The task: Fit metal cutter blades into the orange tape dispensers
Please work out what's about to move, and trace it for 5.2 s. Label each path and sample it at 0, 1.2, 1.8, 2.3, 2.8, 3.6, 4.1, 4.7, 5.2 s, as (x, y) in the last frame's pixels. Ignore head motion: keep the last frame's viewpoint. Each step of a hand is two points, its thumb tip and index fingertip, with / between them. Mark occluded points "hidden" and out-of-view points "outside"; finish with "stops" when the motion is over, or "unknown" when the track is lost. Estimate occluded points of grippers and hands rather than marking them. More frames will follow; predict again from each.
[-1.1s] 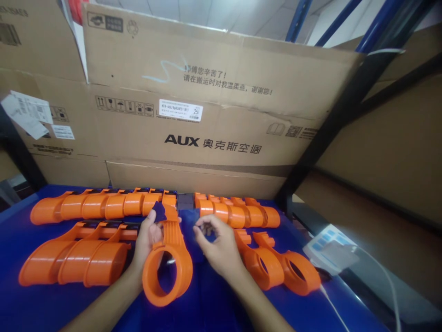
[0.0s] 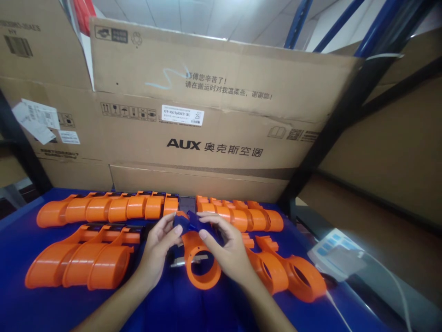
orange tape dispenser: (198, 254) (179, 226) (177, 228) (182, 226) (195, 245) (50, 249) (36, 258) (12, 273) (12, 273)
left hand: (182, 225)/(180, 214) (183, 234)/(174, 211) (183, 233)/(171, 217) (179, 242)/(175, 207) (191, 260)/(193, 236) (54, 265)/(51, 233) unknown
right hand: (202, 229)/(202, 219) (191, 251)/(195, 220) (190, 253)/(194, 219) (196, 244)/(202, 215) (212, 224)/(208, 213) (222, 211)/(220, 203) (219, 214)/(218, 204) (208, 222)/(208, 199) (208, 222)/(205, 202)

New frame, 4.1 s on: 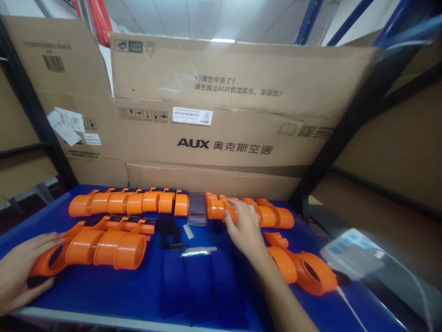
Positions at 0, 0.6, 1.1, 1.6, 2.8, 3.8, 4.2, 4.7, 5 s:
orange tape dispenser: (75, 240) (60, 249) stops
orange tape dispenser: (215, 207) (215, 207) (215, 207) (224, 202) (180, 219) (202, 242) (201, 242) (202, 245) (205, 244)
metal cutter blade: (189, 231) (189, 231) (189, 231) (189, 231) hidden (222, 207) (221, 207) (219, 208) (218, 204)
right hand: (228, 210)/(227, 200) (217, 217)/(218, 196) (217, 217)/(215, 198) (219, 214)/(220, 195) (190, 241)/(189, 247) (225, 208)/(223, 203) (224, 209)/(222, 205) (224, 211)/(221, 207) (225, 208)/(224, 201)

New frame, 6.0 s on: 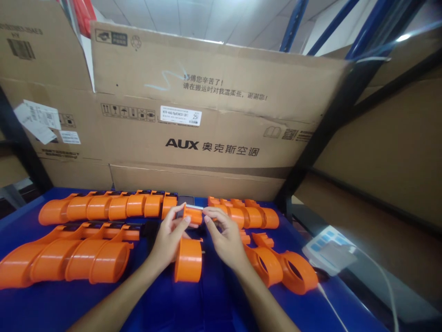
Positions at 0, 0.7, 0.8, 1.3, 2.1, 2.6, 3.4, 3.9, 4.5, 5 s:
orange tape dispenser: (189, 252) (166, 229) (169, 231) (172, 238) (189, 255) (185, 251) (184, 250) (186, 254) stops
metal cutter blade: (194, 207) (169, 191) (172, 193) (177, 195) (192, 207) (187, 205) stops
black plastic blade cover: hidden hidden hidden (191, 235) (197, 212) (187, 210) stops
left hand: (190, 215)/(186, 205) (162, 197)/(163, 192) (164, 198)/(164, 192) (169, 202)/(168, 195) (192, 220)/(186, 204) (189, 217)/(183, 204) (187, 215)/(180, 204) (191, 218)/(185, 207) stops
right hand: (206, 215)/(202, 216) (175, 256)/(175, 253) (177, 252)/(176, 250) (188, 237)/(186, 233) (205, 217)/(203, 210) (209, 214)/(205, 209) (206, 226)/(206, 223) (201, 220)/(203, 215) (204, 215)/(213, 215) (203, 216)/(209, 214)

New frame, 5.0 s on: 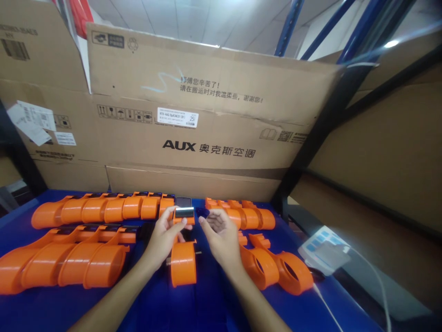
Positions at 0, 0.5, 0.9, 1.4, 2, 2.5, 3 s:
orange tape dispenser: (183, 255) (183, 255) (181, 256) (182, 257) (188, 285) (186, 277) (183, 275)
black plastic blade cover: (184, 214) (184, 213) (184, 214) (184, 215) (198, 226) (195, 226) (192, 224)
left hand: (187, 218)/(182, 209) (186, 218)/(182, 208) (186, 218)/(182, 208) (187, 219)/(182, 209) (200, 236)/(198, 214) (200, 231)/(204, 222) (197, 228)/(201, 221)
right hand: (200, 218)/(206, 215) (198, 221)/(199, 226) (198, 224)/(193, 225) (195, 226)/(193, 230) (210, 221)/(207, 216) (199, 222)/(205, 221) (200, 219)/(204, 224)

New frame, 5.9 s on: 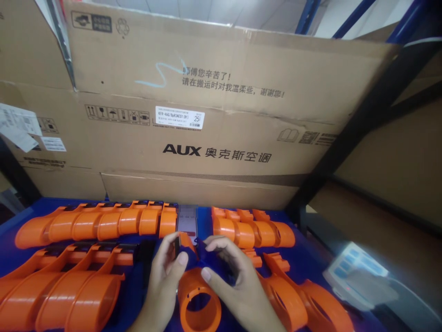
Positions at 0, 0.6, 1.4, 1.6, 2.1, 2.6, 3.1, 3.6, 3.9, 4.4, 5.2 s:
orange tape dispenser: (197, 290) (198, 291) (198, 292) (196, 293) (196, 277) (180, 255) (198, 256) (205, 263) (194, 243) (215, 232) (215, 229)
left hand: (186, 249)/(183, 234) (183, 246)/(180, 231) (179, 256)/(177, 230) (177, 258)/(176, 232) (184, 262)/(179, 229) (192, 254)/(186, 235) (194, 272)/(183, 226) (194, 277)/(200, 246) (184, 258)/(201, 232) (198, 240)/(221, 222) (205, 238)/(219, 218)
right hand: (205, 264)/(209, 248) (203, 264)/(205, 248) (202, 272)/(204, 245) (201, 275)/(201, 243) (201, 273)/(204, 236) (197, 275)/(197, 238) (203, 262)/(207, 231) (226, 236)/(217, 246) (228, 241)/(232, 215) (228, 243)/(231, 219) (231, 237)/(225, 216)

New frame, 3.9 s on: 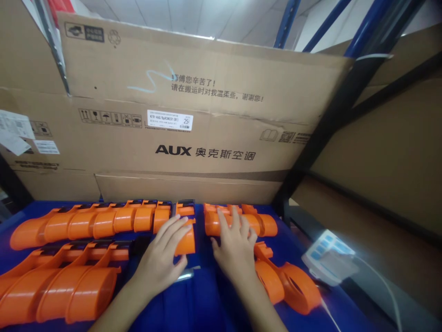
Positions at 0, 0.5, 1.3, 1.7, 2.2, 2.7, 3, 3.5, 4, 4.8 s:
orange tape dispenser: (184, 232) (204, 223) (205, 222) (204, 220) (198, 219) stops
orange tape dispenser: (213, 220) (213, 220) (213, 220) (219, 209) (193, 222) (161, 256) (159, 261) (156, 257) (157, 259) (169, 273)
left hand: (177, 250)/(192, 224) (190, 234)/(210, 215) (198, 232)/(210, 213) (198, 231)/(209, 211) (178, 214)/(179, 202) (162, 219)/(172, 228) (160, 221)/(173, 228) (155, 218)/(169, 228) (157, 220)/(170, 229) (175, 229)/(174, 228)
right hand: (218, 233)/(221, 209) (218, 235)/(220, 213) (221, 230)/(216, 211) (223, 224)/(222, 203) (198, 243)/(199, 218) (192, 255)/(188, 256) (186, 272)/(186, 274) (185, 265)/(186, 268) (188, 263)/(184, 263) (210, 226)/(208, 222)

